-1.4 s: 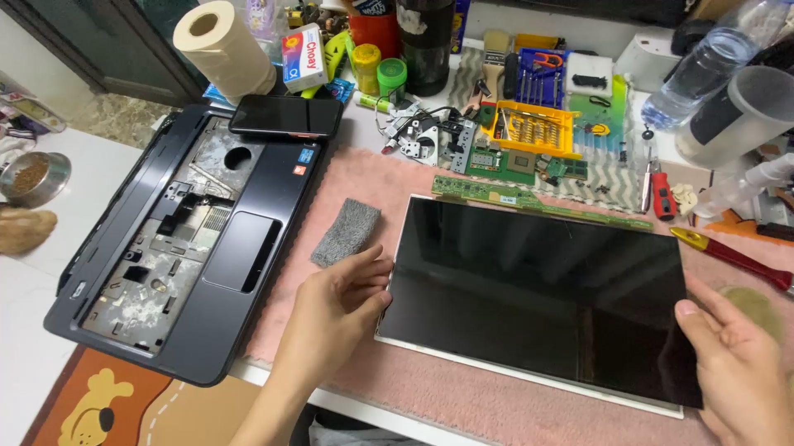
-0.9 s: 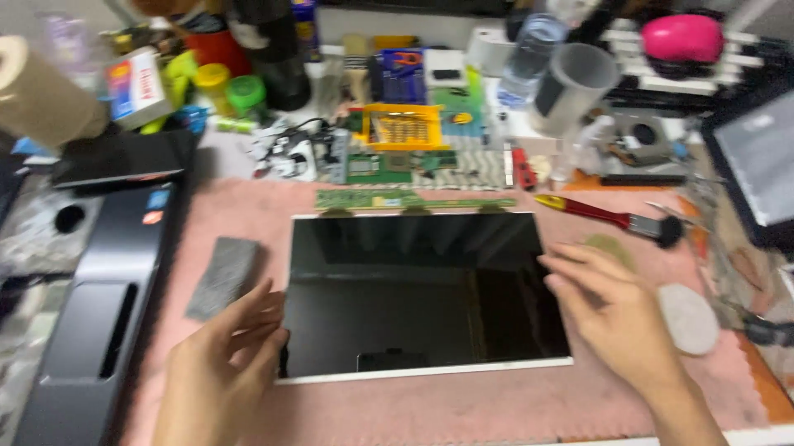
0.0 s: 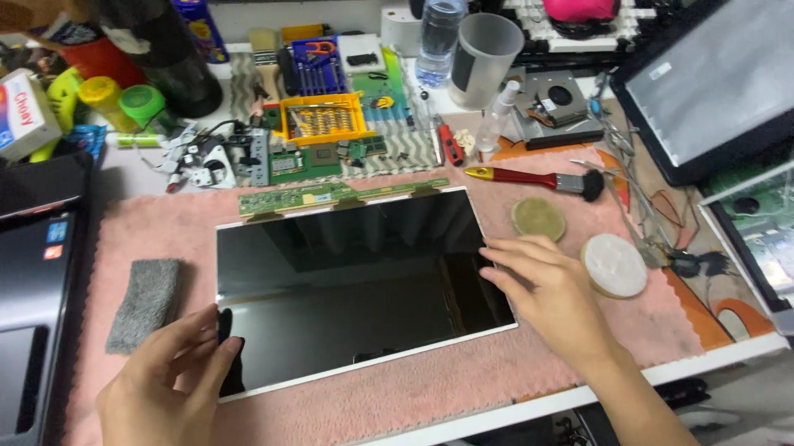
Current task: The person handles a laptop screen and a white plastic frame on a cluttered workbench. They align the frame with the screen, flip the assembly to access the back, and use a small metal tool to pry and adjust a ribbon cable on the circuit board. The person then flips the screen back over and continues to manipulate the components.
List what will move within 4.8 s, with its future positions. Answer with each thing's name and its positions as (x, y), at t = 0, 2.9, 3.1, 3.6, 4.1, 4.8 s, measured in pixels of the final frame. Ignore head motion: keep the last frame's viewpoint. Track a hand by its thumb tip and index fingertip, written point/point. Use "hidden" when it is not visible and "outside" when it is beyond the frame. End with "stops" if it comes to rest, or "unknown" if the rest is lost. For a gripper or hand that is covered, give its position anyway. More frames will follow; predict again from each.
thin white screen frame with barcode strip: hidden outside (611, 106) (345, 155) (326, 201) (343, 207)
left hand: (233, 343)/(211, 312) (431, 355)/(428, 294) (457, 352)/(452, 297) (230, 291)/(254, 282) (179, 249)/(205, 252) (212, 232)/(216, 238)
right hand: (485, 274)/(480, 251) outside (614, 114)/(641, 128) (360, 148)/(381, 162) (498, 197)/(488, 199) (458, 203)/(457, 201)

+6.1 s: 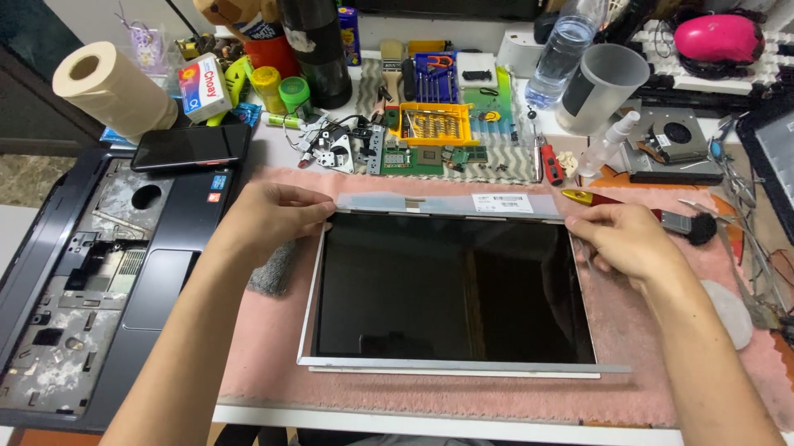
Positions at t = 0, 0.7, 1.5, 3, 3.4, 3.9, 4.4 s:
left hand: (333, 208)/(330, 206) (327, 210)/(326, 210) (326, 215)/(327, 210) (324, 213)/(325, 212) (327, 231)/(325, 216) (332, 227)/(330, 219) (324, 210)/(326, 218)
right hand: (569, 220)/(565, 228) (568, 223)/(568, 216) (567, 218)/(566, 211) (566, 214)/(568, 214) (567, 214)/(567, 211) (569, 217)/(570, 215) (575, 221)/(575, 214)

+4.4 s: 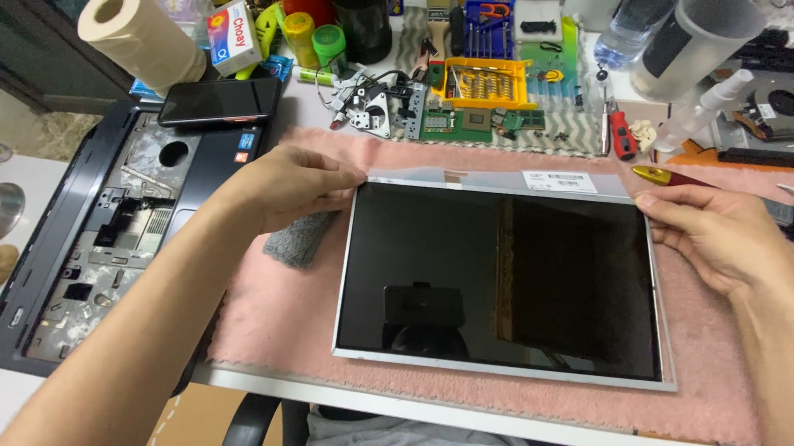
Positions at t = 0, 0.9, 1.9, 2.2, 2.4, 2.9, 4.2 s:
laptop LCD screen panel with green circuit board: (499, 276) (502, 279) (512, 278) (508, 280) (506, 285) (513, 291) (564, 189)
thin white screen frame with barcode strip: (499, 181) (500, 181) (510, 181) (507, 182) (506, 183) (506, 185) (510, 290)
left hand: (360, 176)/(362, 185) (367, 162)/(375, 191) (382, 165)/(376, 196) (380, 170)/(387, 199) (381, 176)/(396, 199) (355, 228)/(362, 179) (353, 204)/(350, 220)
right hand: (644, 203)/(645, 195) (640, 199)/(643, 192) (650, 195)/(667, 177) (648, 198)/(665, 180) (651, 202)/(666, 182) (672, 243)/(656, 207) (703, 222)/(702, 257)

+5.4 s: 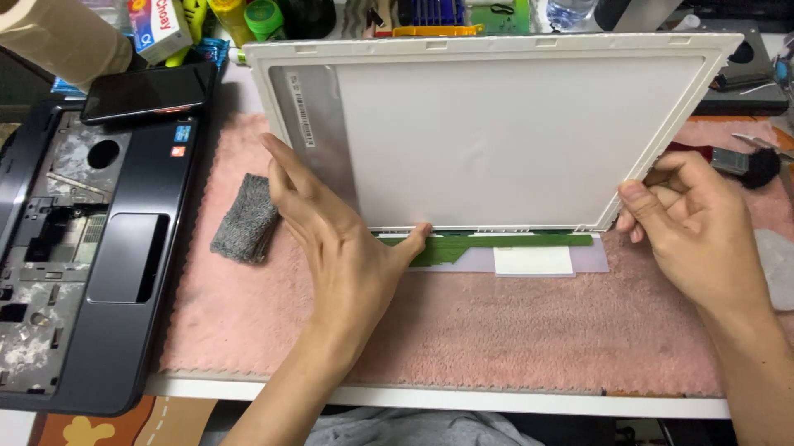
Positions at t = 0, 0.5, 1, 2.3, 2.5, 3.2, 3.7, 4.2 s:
laptop LCD screen panel with green circuit board: (486, 142) (476, 140) (487, 155) (458, 167) (465, 166) (443, 167) (461, 157) (456, 159)
thin white screen frame with barcode strip: (478, 260) (476, 260) (462, 276) (467, 263) (466, 263) (433, 263) (445, 253) (467, 236)
left hand: (426, 223)/(267, 150) (415, 222)/(247, 166) (297, 161)/(278, 128) (245, 70)/(257, 71) (243, 78)/(252, 75) (447, 93)/(438, 98) (409, 91)/(397, 100) (313, 117)/(309, 105)
right hand: (621, 187)/(630, 179) (539, 242)/(659, 162) (609, 204)/(651, 168) (736, 84)/(717, 76) (744, 94)/(730, 85) (486, 98)/(483, 93) (562, 95)/(556, 96) (652, 112)/(640, 104)

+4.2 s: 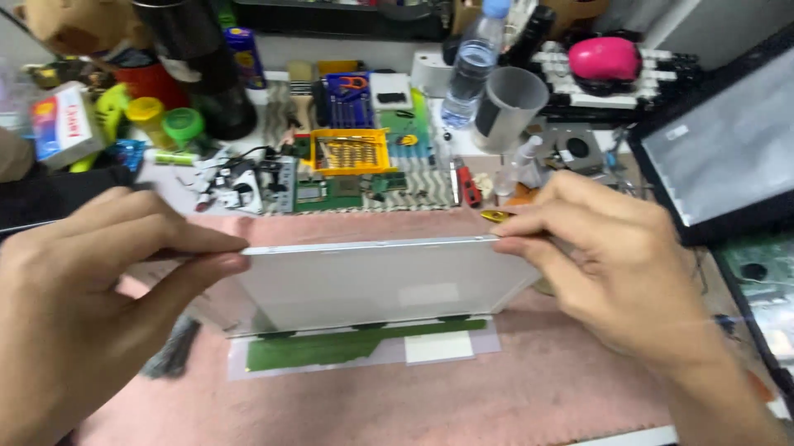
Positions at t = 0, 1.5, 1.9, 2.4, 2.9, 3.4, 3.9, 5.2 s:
laptop LCD screen panel with green circuit board: (366, 285) (338, 295) (360, 292) (362, 284) (364, 275) (383, 265) (393, 254) (412, 287)
thin white screen frame with barcode strip: (378, 352) (329, 370) (379, 349) (382, 349) (377, 354) (377, 354) (381, 355) (319, 404)
left hand: (239, 257)/(235, 246) (173, 262)/(179, 242) (140, 279)/(129, 266) (168, 306)/(159, 289) (194, 317)/(194, 305) (207, 327)/(213, 314) (211, 323)/(217, 308) (240, 335)/(276, 292)

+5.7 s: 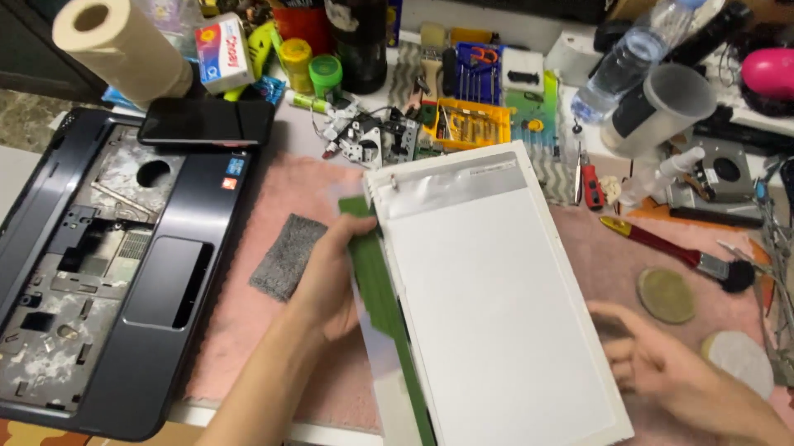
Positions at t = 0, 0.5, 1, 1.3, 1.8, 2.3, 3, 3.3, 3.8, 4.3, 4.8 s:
laptop LCD screen panel with green circuit board: (496, 304) (475, 287) (472, 258) (460, 252) (458, 265) (464, 277) (462, 290) (464, 291) (459, 291) (467, 303) (468, 307)
thin white screen frame with barcode strip: (376, 347) (362, 320) (363, 297) (369, 281) (395, 281) (380, 293) (378, 304) (376, 301) (373, 303) stops
left hand: (372, 224)/(404, 232) (387, 212)/(407, 229) (387, 211)/(416, 220) (368, 198)/(407, 206) (391, 215)/(413, 204) (379, 208)/(413, 208) (403, 242)/(395, 233) (401, 245)/(405, 238) (398, 244)/(393, 241) (397, 247)/(385, 237) (396, 247)/(383, 233)
right hand: (615, 353)/(579, 315) (508, 261)/(542, 271) (433, 220)/(401, 202) (413, 217)/(407, 200) (385, 240)/(402, 178) (409, 224)/(422, 174) (407, 276)/(428, 208) (405, 280)/(416, 226) (403, 380)/(417, 307) (407, 444)/outside (416, 443)/(429, 424)

